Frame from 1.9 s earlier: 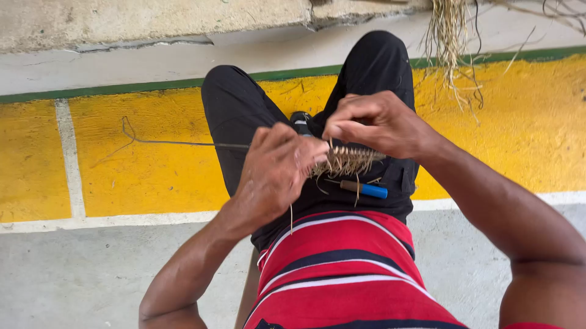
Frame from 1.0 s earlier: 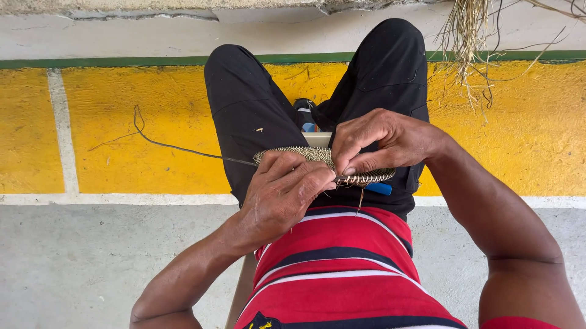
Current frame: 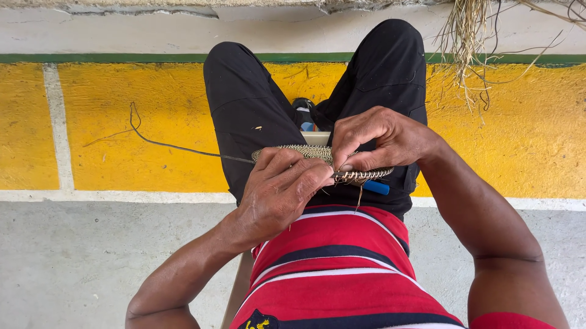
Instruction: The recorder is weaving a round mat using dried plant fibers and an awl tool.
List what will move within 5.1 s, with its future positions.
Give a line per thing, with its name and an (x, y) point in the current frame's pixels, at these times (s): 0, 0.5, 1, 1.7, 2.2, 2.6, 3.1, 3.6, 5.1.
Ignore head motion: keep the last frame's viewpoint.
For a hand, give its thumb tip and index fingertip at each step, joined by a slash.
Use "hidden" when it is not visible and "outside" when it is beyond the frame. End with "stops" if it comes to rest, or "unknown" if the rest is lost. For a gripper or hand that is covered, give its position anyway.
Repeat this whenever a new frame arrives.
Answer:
round woven fiber mat: (321, 164) (323, 164) (324, 164) (337, 150) (339, 148) (335, 150) (332, 142) (338, 144) (345, 129)
blue-handled awl: (371, 186) (371, 186) (371, 186) (371, 186) (371, 186) (371, 186) (371, 186) (371, 186) (358, 175)
left hand: (325, 189)/(332, 172) (328, 191)/(331, 172) (325, 184)/(335, 169) (333, 150)/(338, 129) (337, 146)/(339, 130) (339, 145)/(340, 125) (335, 128)/(336, 112) (332, 131)/(338, 112) (333, 131)/(332, 110)
right hand: (348, 172)/(337, 168) (347, 174)/(338, 171) (347, 165)/(334, 166) (348, 142)/(351, 130) (370, 129)/(369, 119) (356, 124)/(355, 117) (373, 123)/(379, 113) (351, 126)/(350, 116) (351, 164)/(347, 142)

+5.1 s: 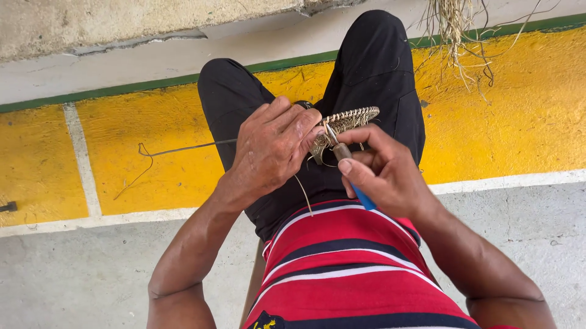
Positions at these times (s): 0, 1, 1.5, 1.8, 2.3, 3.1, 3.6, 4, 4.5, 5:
round woven fiber mat: (328, 131) (323, 149) (317, 151) (316, 149) (319, 139) stops
blue-handled awl: (353, 174) (310, 79) stops
small wooden-handled knife: outside outside outside outside outside (362, 103) (447, 131) (480, 106) (553, 109) (372, 120)
single pale fiber strand: hidden hidden hidden hidden hidden (305, 55) (314, 81) (269, 86) (392, 139) (354, 142)
left hand: (323, 133)/(318, 113) (304, 104)/(305, 104) (297, 105)/(295, 102) (295, 103)/(289, 95) (256, 98)/(253, 92) (233, 14)/(249, 24) (208, 41)/(223, 48) (114, 78)/(128, 69) (316, 122)/(324, 115) (347, 146)/(354, 156)
right hand: (345, 164)/(340, 142) (391, 12)/(391, 13) outside outside outside (378, 95)/(372, 86) (437, 125)/(438, 119) (452, 109)/(451, 115) (536, 85)/(539, 68) (374, 117)/(362, 108)

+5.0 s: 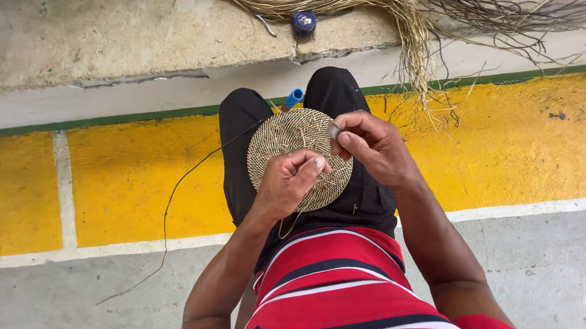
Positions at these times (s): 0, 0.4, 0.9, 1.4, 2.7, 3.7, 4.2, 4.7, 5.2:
round woven fiber mat: (300, 151) (300, 151) (300, 151) (300, 151) (300, 151) (300, 151) (300, 151) (302, 158) (324, 157)
blue-handled awl: (292, 100) (292, 100) (292, 100) (292, 100) (292, 100) (292, 100) (292, 100) (292, 100) (345, 196)
small wooden-handled knife: (335, 133) (333, 143) (331, 146) (338, 149) (355, 135) (336, 31) (336, 31) (336, 31) hidden
single pale fiber strand: (327, 159) (328, 156) (330, 161) (333, 163) (323, 167) (326, 173) (381, 149) (466, 113) (371, 122)
left hand: (320, 162)/(327, 172) (322, 160)/(330, 171) (325, 172)/(329, 177) (327, 177)/(329, 182) (315, 178)/(315, 174) (321, 181)/(318, 178) (237, 101)/(236, 104) (291, 129)/(287, 122) (315, 156)/(327, 136)
right hand: (344, 137)/(333, 129) (343, 146)/(335, 134) (343, 152)/(340, 138) (351, 152)/(347, 138) (367, 128)/(363, 127) (334, 167)/(334, 176) (513, 124)/(498, 130) (421, 145)/(421, 140) (355, 173)/(350, 172)

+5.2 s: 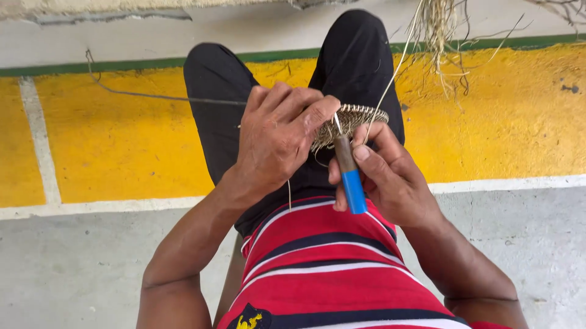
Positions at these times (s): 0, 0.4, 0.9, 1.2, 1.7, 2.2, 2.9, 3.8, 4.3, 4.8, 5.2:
round woven fiber mat: (330, 126) (312, 108) (314, 128) (309, 128) (311, 130) (314, 133) (316, 145) (335, 154) (330, 151) (321, 140) (319, 138)
single pale fiber strand: (389, 87) (371, 111) (351, 138) (328, 106) (378, 174) (422, 177) (388, 204) (421, 223) (331, 94) (369, 41) (353, 7)
left hand: (320, 124)/(336, 101) (299, 68)/(299, 67) (315, 91)/(317, 83) (308, 96)/(317, 83) (310, 105)/(318, 86) (309, 112)/(321, 93) (307, 135)/(314, 118) (324, 155)/(329, 146) (315, 147)/(322, 140) (307, 127)/(325, 117) (310, 125)/(323, 107)
right hand: (364, 147)/(357, 145) (351, 181)/(352, 173) (352, 139)/(367, 137) (326, 113)/(339, 111) (326, 116)/(337, 114) (323, 118)/(335, 112) (336, 138)/(333, 120) outside/(363, 2) (345, 49)/(345, 44) outside (347, 119)/(356, 108)

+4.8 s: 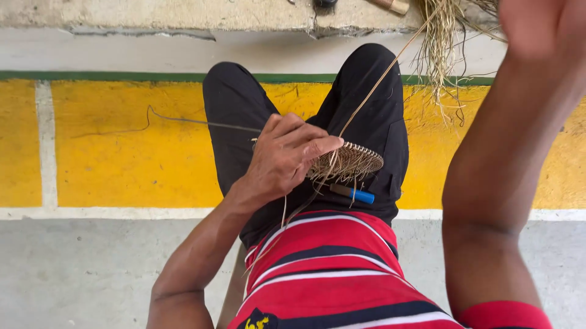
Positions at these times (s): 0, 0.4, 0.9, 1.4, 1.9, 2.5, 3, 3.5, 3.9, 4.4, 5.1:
round woven fiber mat: (331, 162) (329, 160) (321, 163) (322, 162) (330, 162) (332, 153) (340, 159) (339, 157) (333, 150) (331, 156) (334, 167)
single pale fiber strand: (385, 75) (375, 45) (381, 59) (384, 63) (378, 66) (374, 49) (354, 89) (345, 63) (310, 64) (355, 65) (500, 246)
left hand: (321, 149)/(340, 141) (324, 147)/(339, 132) (327, 144)/(330, 129) (323, 143)/(330, 126) (328, 148)/(329, 133) (320, 140)/(329, 124) (344, 150)/(350, 138) (327, 150)/(340, 137) (315, 138)/(322, 129) (314, 147)/(324, 136) (313, 167)/(339, 144)
right hand: (510, 12)/outside (361, 145)/(370, 135) (342, 150)/(348, 147) (343, 144)/(344, 143) (356, 136)/(360, 123) (382, 143)/(380, 136) (353, 39)/(364, 59) (340, 67)/(352, 87) (321, 35)/(331, 59) (336, 30)/(340, 61) (325, 153)/(317, 153)

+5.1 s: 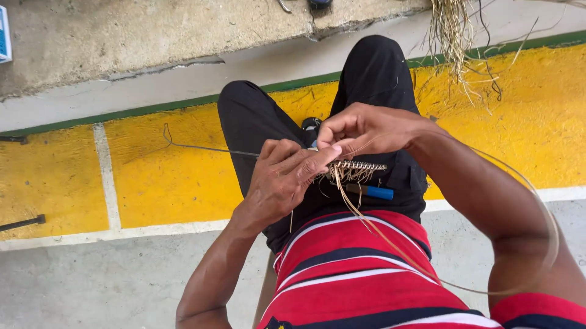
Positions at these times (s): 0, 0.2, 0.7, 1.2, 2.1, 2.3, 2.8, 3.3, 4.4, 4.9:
round woven fiber mat: (339, 170) (339, 171) (344, 167) (340, 163) (322, 159) (331, 158) (335, 156) (337, 152) (321, 143) (317, 129)
single pale fiber strand: (545, 228) (368, 276) (317, 94) (326, 97) (328, 150) (321, 123) (315, 104) (307, 97) (318, 79) (358, 39)
left hand: (321, 172)/(337, 147) (323, 173)/(337, 150) (326, 166)/(339, 149) (321, 160)/(331, 147) (317, 149)/(326, 137) (318, 152)/(327, 139) (317, 150)/(326, 136) (316, 145)/(327, 131) (332, 113)/(330, 107) (326, 90)/(334, 80)
right hand: (333, 156)/(326, 157) (326, 129)/(324, 127) (327, 126)/(328, 138) (349, 48)/(355, 71) (343, 159)/(339, 152) (353, 147)/(354, 145) (308, 81)/(333, 93) (303, 58)/(318, 70) (370, 98)/(364, 94) outside

